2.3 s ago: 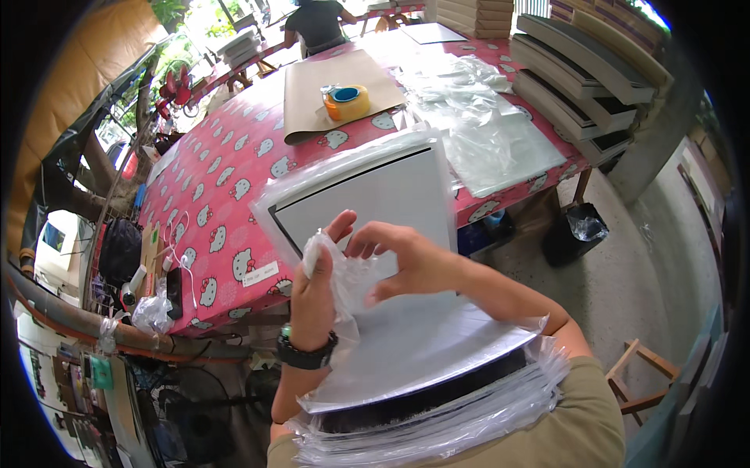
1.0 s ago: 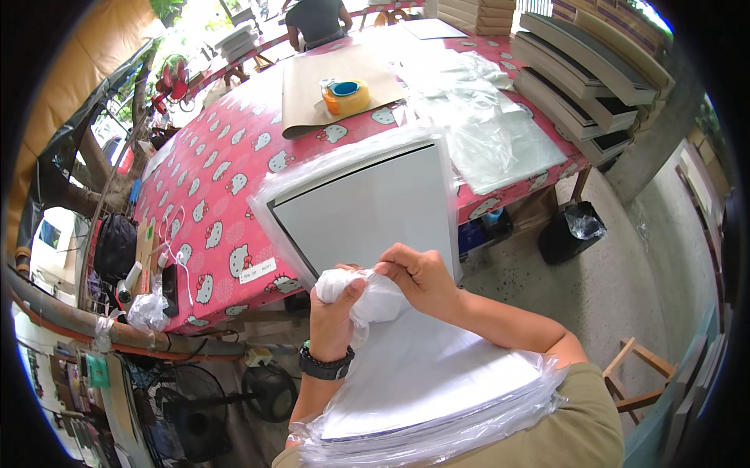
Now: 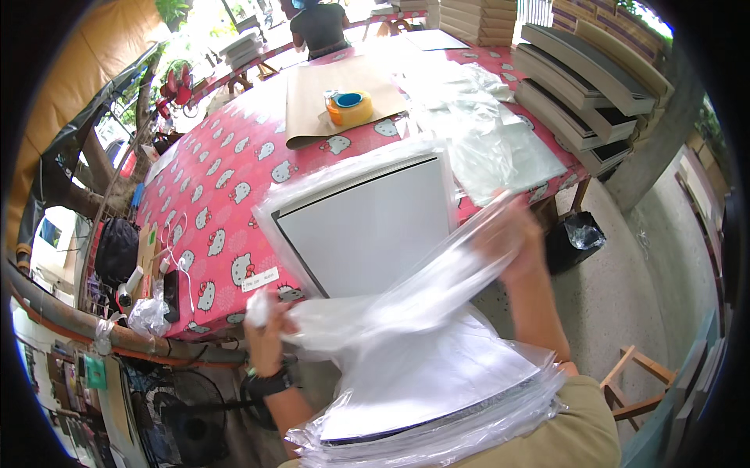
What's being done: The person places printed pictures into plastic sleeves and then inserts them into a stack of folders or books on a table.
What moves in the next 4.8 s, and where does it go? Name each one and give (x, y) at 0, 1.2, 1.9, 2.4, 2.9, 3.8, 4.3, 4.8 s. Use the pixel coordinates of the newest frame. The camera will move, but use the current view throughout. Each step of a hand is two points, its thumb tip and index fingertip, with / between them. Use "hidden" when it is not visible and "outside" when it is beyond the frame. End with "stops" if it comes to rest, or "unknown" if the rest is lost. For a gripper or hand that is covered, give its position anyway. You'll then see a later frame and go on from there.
bunch of clear plastic sleeves: (307, 323) (269, 330) (305, 344) (339, 357) (339, 358) (331, 350) (255, 337) (362, 319)
white and black picture board: (369, 228) (369, 228) (384, 285) (403, 299) (401, 288) (430, 363) (426, 372) (423, 373)
clear plastic sleeve: (428, 281) (380, 307) (393, 290) (403, 297) (401, 288) (430, 369) (426, 375) (425, 378)
left hand: (281, 303)/(277, 294) (253, 321)/(253, 280) (288, 289)/(292, 287) (335, 317)/(338, 316) (341, 317)/(342, 312) (354, 332)/(342, 323) (204, 305)/(202, 281) (356, 274)/(346, 243)
right hand: (521, 203)/(512, 206) (522, 316)/(497, 305) (460, 217)/(457, 223) (471, 280)/(464, 276) (467, 287)/(464, 275) (456, 284)/(459, 285) (435, 353)/(414, 350) (352, 291)/(352, 277)

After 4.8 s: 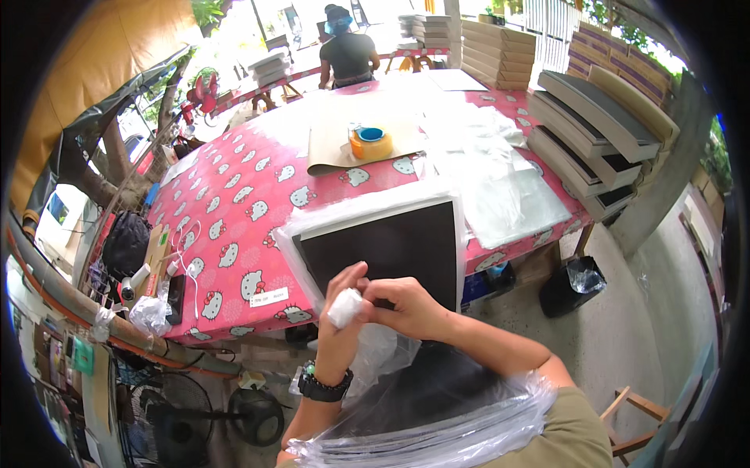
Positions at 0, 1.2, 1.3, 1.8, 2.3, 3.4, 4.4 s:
bunch of clear plastic sleeves: (369, 343) (356, 348) (339, 357) (325, 352) (286, 366) (335, 329) (333, 379)
white and black picture board: (384, 252) (384, 252) (384, 252) (384, 252) (384, 252) (385, 291) (409, 323)
clear plastic sleeve: hidden (374, 322) (383, 320) (381, 344) (382, 344) (385, 271) (409, 319)
left hand: (368, 301)/(361, 271) (336, 330)/(330, 316) (310, 336)/(312, 324) (369, 367)/(373, 349) (254, 357)/(274, 339) (301, 282)/(296, 256) (311, 347)/(304, 332)
right hand: (362, 316)/(363, 303) (390, 316)/(389, 318) (437, 265)/(431, 280) (389, 340)/(392, 336) (456, 391)/(438, 394) (464, 242)/(464, 223) (469, 307)/(470, 301)

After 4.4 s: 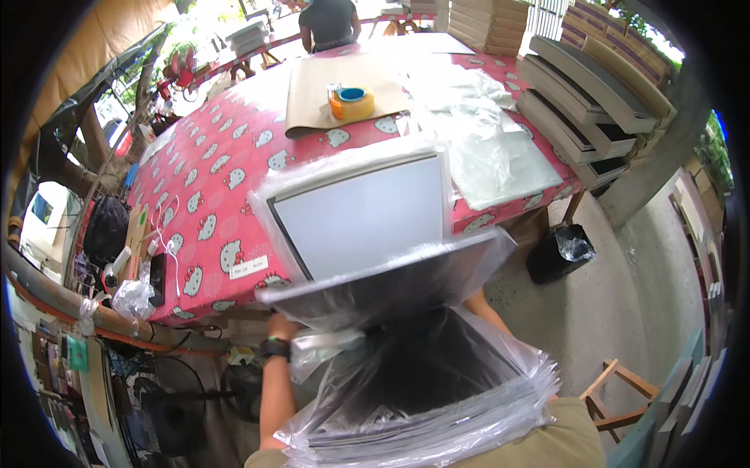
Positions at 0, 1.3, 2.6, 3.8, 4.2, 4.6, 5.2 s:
bunch of clear plastic sleeves: (319, 351) (334, 290) (353, 296) (257, 321) (314, 330) (339, 301) (361, 309)
white and black picture board: (393, 290) (386, 366) stops
clear plastic sleeve: (393, 287) (388, 370) stops
clear plastic sleeve: hidden hidden hidden (357, 297) (357, 305) (354, 287) (379, 295)
left hand: (295, 320)/(286, 305) (299, 245)/(312, 222) (346, 279)/(350, 267) (336, 319)/(340, 293) (277, 297)/(277, 288) (345, 288)/(326, 264) (358, 302)/(350, 303)
right hand: (454, 273)/(455, 267) (393, 251)/(395, 248) (386, 260)/(385, 271) (365, 281)/(363, 276) (414, 292)/(417, 286) (364, 284)/(365, 284) (380, 267)/(380, 264)

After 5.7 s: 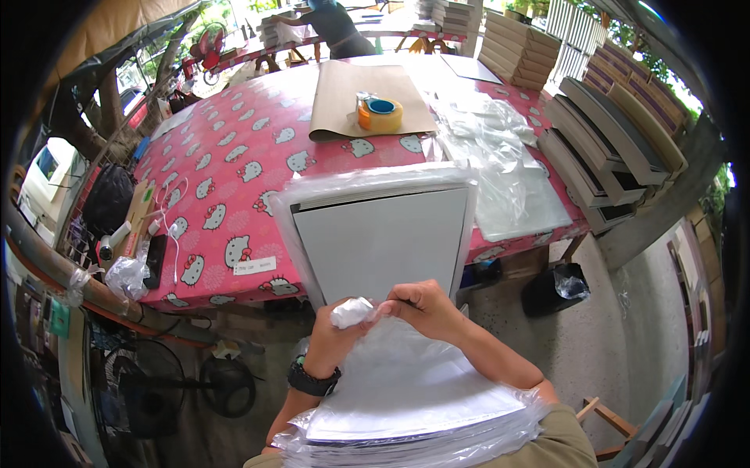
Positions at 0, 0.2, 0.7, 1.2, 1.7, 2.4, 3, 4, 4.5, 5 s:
bunch of clear plastic sleeves: (369, 330) (369, 329) (365, 331) (317, 324) (293, 339) (333, 295) (329, 357) (183, 300) (359, 306) (368, 311)
white and black picture board: (381, 248) (381, 248) (381, 248) (381, 248) (381, 248) (384, 261) (407, 298) (410, 383) (414, 378) (414, 378)
clear plastic sleeve: (384, 328) (384, 325) (379, 326) (369, 315) (359, 324) (381, 246) (408, 303) (412, 391) (414, 384) (414, 384)
left hand: (376, 316)/(372, 301) (375, 316)/(372, 305) (359, 310)/(360, 314) (299, 288)/(290, 265) (265, 305)/(291, 311) (302, 235)/(293, 202) (308, 299)/(315, 299) (132, 276)/(118, 259) (379, 280)/(372, 241) (365, 285)/(362, 275)
right hand: (383, 307)/(391, 306) (388, 297)/(392, 298) (382, 306)/(385, 305) (440, 253)/(430, 263) (490, 338)/(471, 340) (468, 211)/(461, 183) (478, 268)/(468, 266) (429, 361)/(408, 363) (378, 294)/(376, 277) (390, 275)/(393, 274)

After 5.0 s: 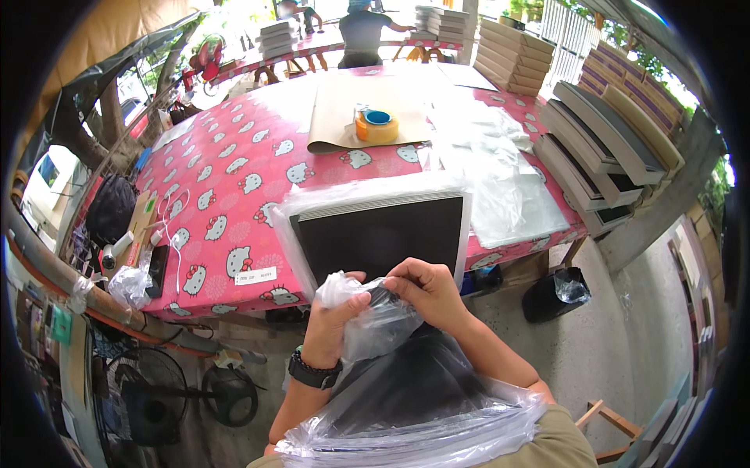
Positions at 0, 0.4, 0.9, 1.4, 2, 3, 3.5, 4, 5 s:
left hand: (362, 293)/(360, 284) (353, 303)/(361, 307) (362, 297)/(363, 300) (359, 299)/(362, 307) (362, 297)/(356, 296) (378, 307)/(352, 289) (378, 307)/(361, 278) (357, 294)/(352, 287) (375, 311)/(371, 299)
right hand: (387, 283)/(390, 282) (387, 278)/(395, 280) (385, 294)/(387, 291) (388, 288)/(391, 287) (392, 291)/(398, 289) (390, 296)/(393, 291) (392, 302)/(400, 302) (399, 292)/(398, 285) (390, 307)/(396, 301)

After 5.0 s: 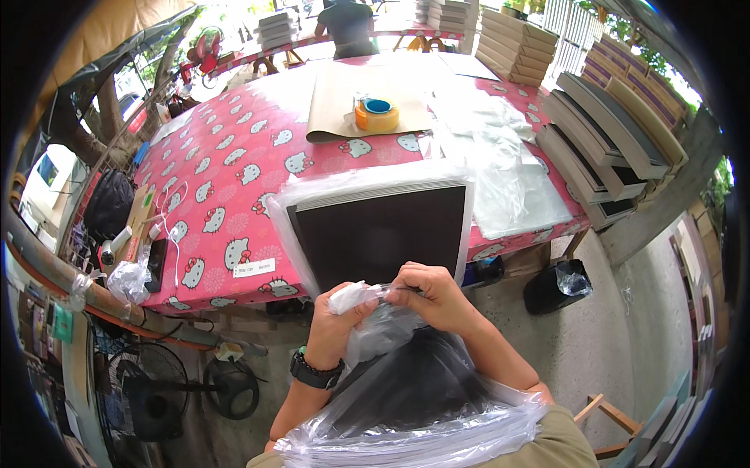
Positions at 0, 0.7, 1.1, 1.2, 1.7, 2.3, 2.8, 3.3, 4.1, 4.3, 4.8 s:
bunch of clear plastic sleeves: (373, 321) (371, 314) (362, 316) (351, 332) (307, 317) (312, 314) (315, 311) (304, 365) (283, 320) (339, 303) (359, 291)
white and black picture board: (380, 236) (380, 236) (380, 236) (380, 236) (380, 236) (380, 236) (392, 266) (398, 325) (419, 388) (405, 381) (405, 381)
clear plastic sleeve: (384, 302) (389, 288) (378, 287) (382, 301) (386, 334) (386, 339) (400, 251) (406, 322) (419, 392) (405, 385) (405, 385)
left hand: (375, 304)/(371, 291) (364, 286)/(355, 272) (341, 282)/(351, 269) (315, 295)/(333, 280) (297, 252)/(292, 225) (281, 264)/(272, 235) (282, 250)/(276, 222) (303, 318)/(308, 324) (224, 278)/(280, 238) (307, 228)/(338, 205) (375, 276)/(372, 265)
right hand: (391, 299)/(396, 293) (405, 269)/(404, 267) (403, 292)/(396, 291) (447, 264)/(433, 275) (366, 308)/(367, 306) (456, 323)/(412, 306) (452, 232)/(445, 197) (484, 295)/(470, 291) (424, 351)/(415, 343) (399, 296)/(397, 288) (391, 273)/(392, 271)

